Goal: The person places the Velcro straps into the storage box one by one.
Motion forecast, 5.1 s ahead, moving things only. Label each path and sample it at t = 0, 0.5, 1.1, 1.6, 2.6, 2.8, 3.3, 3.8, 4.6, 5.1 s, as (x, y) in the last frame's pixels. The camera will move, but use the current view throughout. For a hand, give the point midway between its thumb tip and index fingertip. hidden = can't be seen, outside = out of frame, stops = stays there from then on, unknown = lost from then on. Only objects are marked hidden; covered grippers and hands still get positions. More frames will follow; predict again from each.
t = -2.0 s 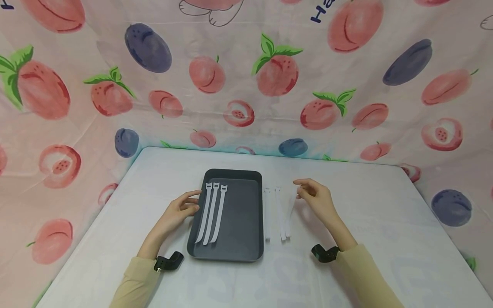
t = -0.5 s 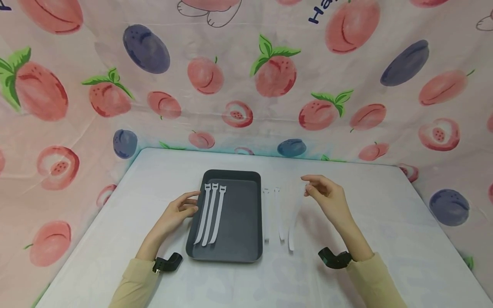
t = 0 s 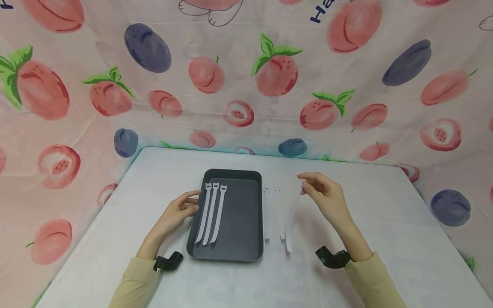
white Velcro strap: (291, 216) (282, 212) (262, 212) (248, 211) (229, 211) (227, 212) (227, 215) (225, 218) stops
right hand: (301, 181) (292, 176) (273, 173) (259, 172) (240, 173) (238, 175) (235, 182) (232, 187) (230, 191) (230, 194)

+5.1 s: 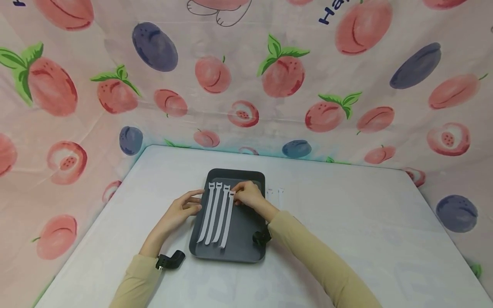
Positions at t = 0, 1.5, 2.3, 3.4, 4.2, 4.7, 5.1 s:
right hand: (234, 194) (238, 192) (242, 191) (276, 180) (285, 177) (289, 181) (288, 184)

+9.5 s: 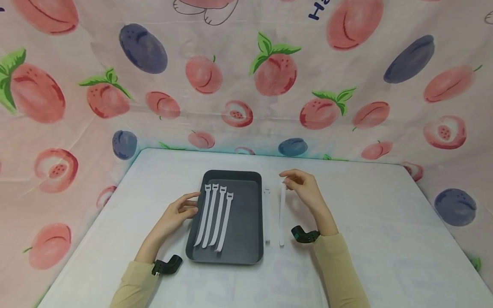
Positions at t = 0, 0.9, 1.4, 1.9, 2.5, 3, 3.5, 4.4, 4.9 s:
white Velcro strap: (283, 213) (285, 210) (284, 210) (282, 211) (271, 213) (258, 212) (245, 211) (234, 211) (236, 212)
right hand: (283, 177) (289, 172) (289, 170) (287, 170) (275, 171) (264, 171) (253, 171) (238, 177) (239, 181)

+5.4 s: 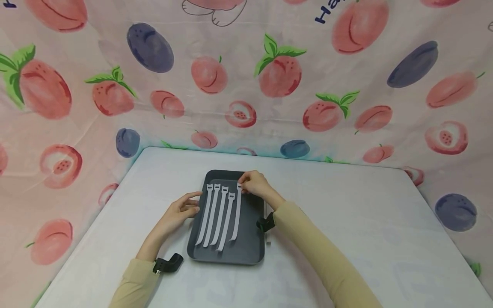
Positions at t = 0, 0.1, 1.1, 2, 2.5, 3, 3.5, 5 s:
right hand: (241, 184) (241, 185) (245, 180) (251, 181) (262, 180) (269, 182) (274, 183) (273, 188)

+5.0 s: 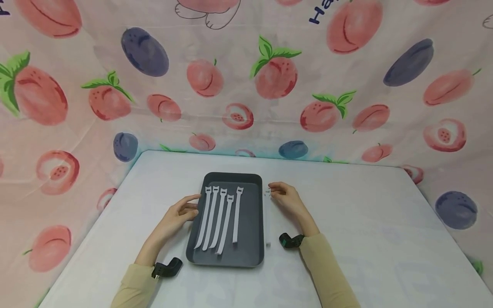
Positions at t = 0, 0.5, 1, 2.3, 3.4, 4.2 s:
right hand: (272, 189) (271, 189) (271, 189) (270, 186) (271, 180) (270, 177)

